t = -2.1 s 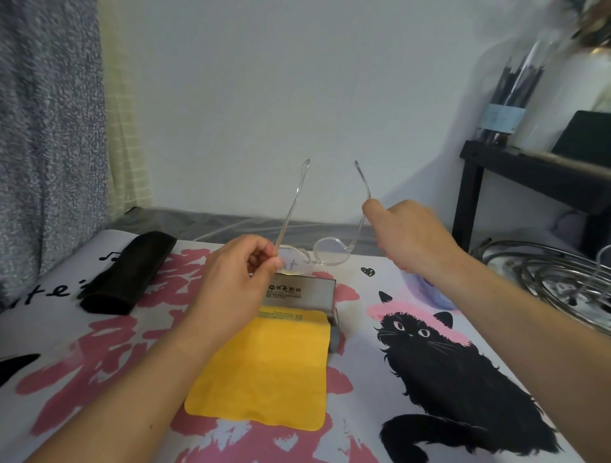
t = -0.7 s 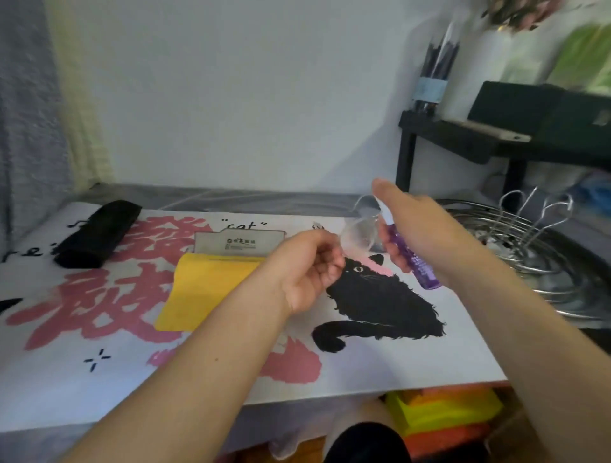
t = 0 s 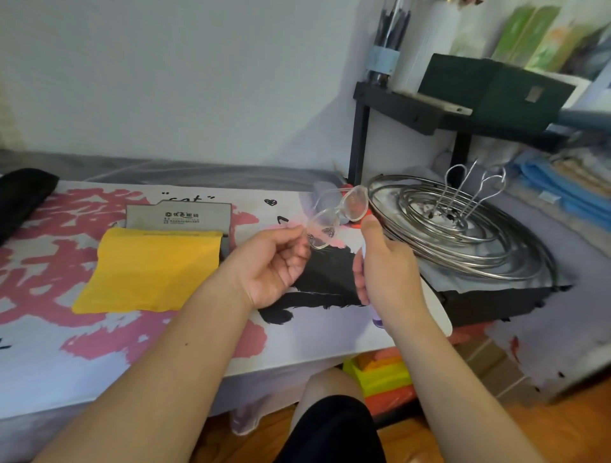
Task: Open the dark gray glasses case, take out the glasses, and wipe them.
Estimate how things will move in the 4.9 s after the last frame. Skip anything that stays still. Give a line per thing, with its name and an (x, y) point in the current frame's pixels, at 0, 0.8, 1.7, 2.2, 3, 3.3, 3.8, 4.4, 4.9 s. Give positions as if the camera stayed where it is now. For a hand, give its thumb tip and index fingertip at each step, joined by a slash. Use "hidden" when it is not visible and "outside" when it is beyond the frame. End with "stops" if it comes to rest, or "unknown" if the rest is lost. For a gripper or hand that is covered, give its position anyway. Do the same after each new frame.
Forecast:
clear-framed glasses: (337, 215) (339, 218) (165, 160) (165, 167) (171, 233) (165, 237) (157, 229) (162, 273) (227, 388)
purple spray bottle: (372, 291) (409, 270) (286, 193) (243, 173) stops
yellow cleaning cloth: (151, 270) (151, 270) (151, 270) (151, 270) (151, 270) (151, 270) (151, 265) (272, 221) (293, 379)
left hand: (306, 232)/(302, 232) (307, 234)/(301, 234) (130, 158)/(137, 168) (108, 159)/(117, 159) (156, 189)/(161, 186) (156, 188)/(163, 184) (149, 184)/(155, 179) (194, 203)/(200, 194) (126, 310)/(153, 293)
right hand: (368, 215)/(349, 271) (422, 206)/(393, 249) (276, 189)/(280, 176) (233, 185)/(236, 175) (286, 201)/(281, 214) (242, 247)/(220, 243) (214, 237)/(197, 245) (232, 184)/(222, 165) (246, 287)/(284, 315)

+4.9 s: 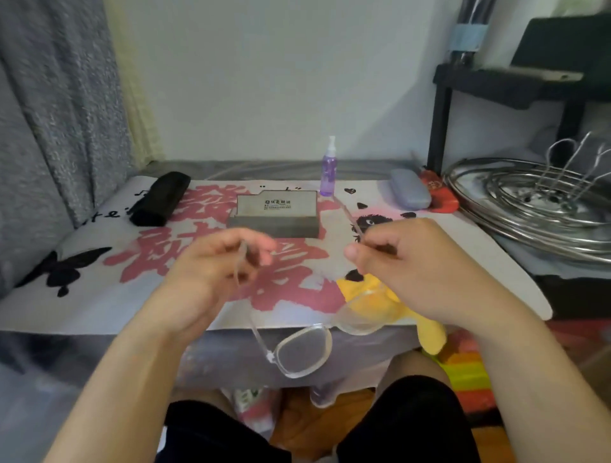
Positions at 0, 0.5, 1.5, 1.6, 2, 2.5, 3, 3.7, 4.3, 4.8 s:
clear-framed glasses: (331, 325) (318, 290) (300, 307) (293, 311) (282, 328) (296, 360) (299, 384) (299, 379) (290, 381) (299, 392)
yellow cleaning cloth: (391, 307) (384, 319) (274, 234) (260, 266) (267, 312) (265, 342) (278, 363) (289, 352) (262, 366) (279, 374)
left hand: (255, 264)/(277, 250) (260, 277)/(269, 277) (239, 260)/(253, 259) (230, 265)/(243, 261) (228, 274)/(237, 266) (261, 275)/(275, 273) (269, 295)/(280, 285) (271, 296)/(286, 287) (266, 292)/(281, 284) (278, 299)/(292, 291)
right hand: (346, 246)/(375, 273) (360, 235)/(369, 267) (285, 181)/(289, 201) (263, 237)/(262, 247) (260, 295)/(259, 274) (271, 342)/(248, 320) (252, 326)/(256, 337) (285, 326)/(281, 310) (251, 337)/(246, 325) (257, 345)/(254, 331)

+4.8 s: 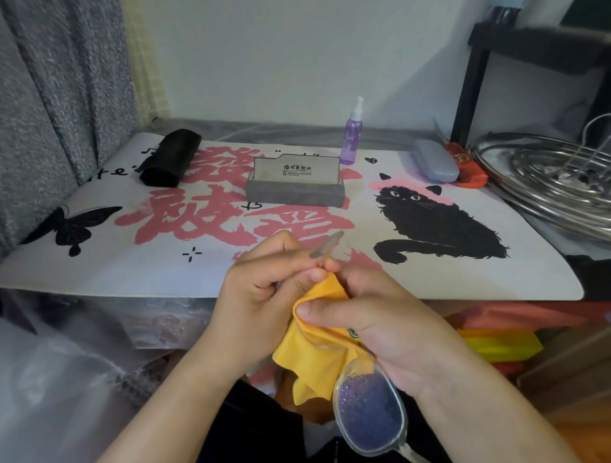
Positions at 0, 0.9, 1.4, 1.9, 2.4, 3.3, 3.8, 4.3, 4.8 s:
clear-framed glasses: (344, 363) (346, 360) (327, 344) (337, 365) (358, 361) (344, 375) (334, 373) (357, 328) (329, 281)
yellow cleaning cloth: (318, 344) (317, 346) (319, 356) (322, 356) (341, 351) (325, 346) (336, 368) (345, 285) (410, 222)
left hand: (318, 267)/(335, 258) (318, 269)/(335, 263) (298, 255)/(315, 241) (321, 265)/(337, 261) (322, 267)/(339, 260) (319, 269)/(334, 263) (333, 272)/(347, 274) (330, 219)/(345, 222) (259, 231)/(275, 238)
right hand: (298, 314)/(289, 299) (297, 298)/(298, 313) (315, 314)/(309, 328) (304, 339)/(295, 309) (340, 334)/(310, 280) (305, 301)/(310, 264) (323, 346)/(300, 304) (334, 255)/(330, 215) (410, 189)/(423, 192)

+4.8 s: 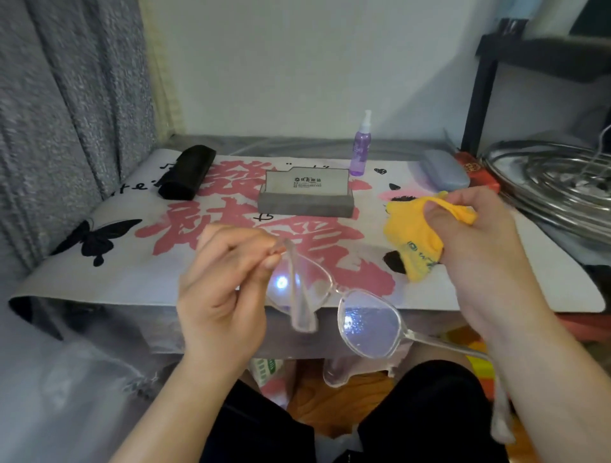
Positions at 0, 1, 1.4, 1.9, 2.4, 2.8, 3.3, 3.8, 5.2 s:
clear-framed glasses: (337, 291) (314, 310) (317, 296) (319, 293) (341, 189) (334, 189) (335, 195) (345, 189) (348, 196)
yellow cleaning cloth: (418, 232) (328, 340) (336, 331) (336, 331) (355, 223) (348, 203) (344, 211) (361, 197) (353, 207)
left hand: (269, 242)/(285, 249) (269, 240)/(284, 247) (266, 238)/(277, 231) (269, 235)/(286, 239) (303, 128)/(314, 122) (298, 147)/(303, 149) (306, 154)/(309, 160) (298, 159)/(309, 162) (309, 154)/(316, 151)
right hand: (417, 200)/(430, 203) (335, 359)/(309, 337) (333, 331)/(323, 341) (328, 314)/(349, 334) (370, 257)/(349, 238) (341, 204)/(335, 206) (340, 230)/(328, 218) (357, 200)/(354, 201) (354, 201)/(354, 185)

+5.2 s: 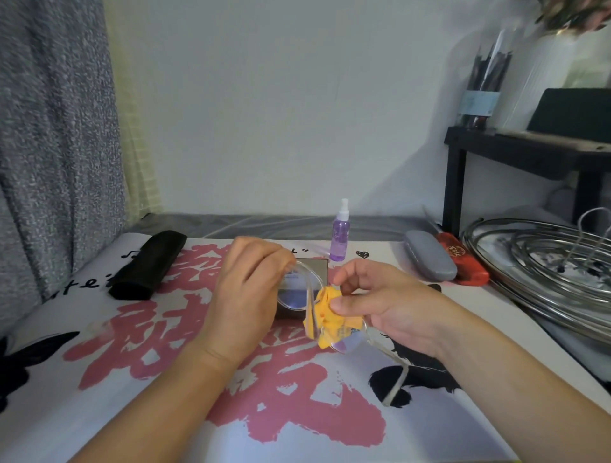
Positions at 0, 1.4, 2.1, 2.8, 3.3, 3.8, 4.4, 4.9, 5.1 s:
clear-framed glasses: (323, 308) (321, 306) (319, 314) (317, 300) (311, 275) (325, 263) (330, 261) (339, 261) (335, 260)
yellow cleaning cloth: (330, 318) (328, 327) (335, 348) (329, 328) (354, 285) (351, 265) (363, 256) (375, 257) (369, 255)
left hand: (277, 259)/(285, 256) (274, 255)/(282, 257) (286, 257)/(290, 263) (276, 252)/(281, 260) (259, 244)/(267, 249) (281, 267)/(287, 260) (278, 269)/(292, 261) (285, 271)/(298, 263) (279, 268)/(290, 264)
right hand: (331, 311)/(330, 291) (321, 332)/(327, 323) (346, 374)/(327, 350) (331, 350)/(318, 326) (358, 267)/(337, 270) (339, 264)/(345, 250) (356, 251)/(344, 245) (361, 251)/(359, 246) (348, 265)/(358, 237)

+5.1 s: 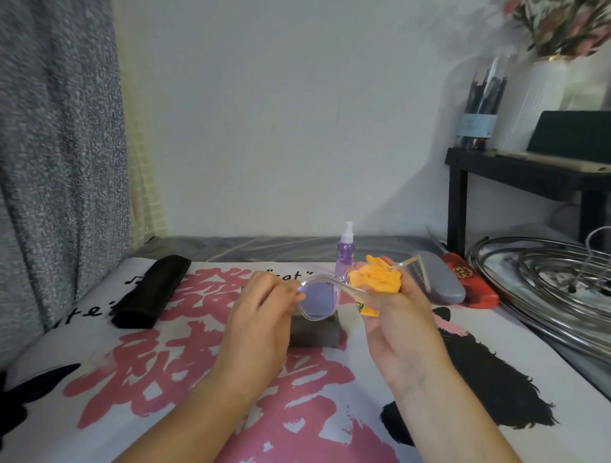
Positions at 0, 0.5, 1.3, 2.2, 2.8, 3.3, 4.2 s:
clear-framed glasses: (341, 285) (337, 290) (336, 329) (336, 342) (342, 365) (340, 363) (338, 367)
yellow cleaning cloth: (375, 280) (368, 303) (375, 282) (314, 325) (319, 336) (315, 340) (315, 348)
left hand: (285, 295)/(296, 291) (284, 295)/(301, 286) (288, 287)/(294, 290) (293, 288)/(300, 297) (299, 294)/(307, 304) (302, 296)/(311, 306) (309, 301)/(314, 311)
right hand: (354, 290)/(364, 261) (345, 305)/(344, 284) (364, 268)/(370, 277) (314, 311)/(309, 298) (304, 315)/(299, 333) (294, 343)/(289, 309) (297, 351)/(290, 312)

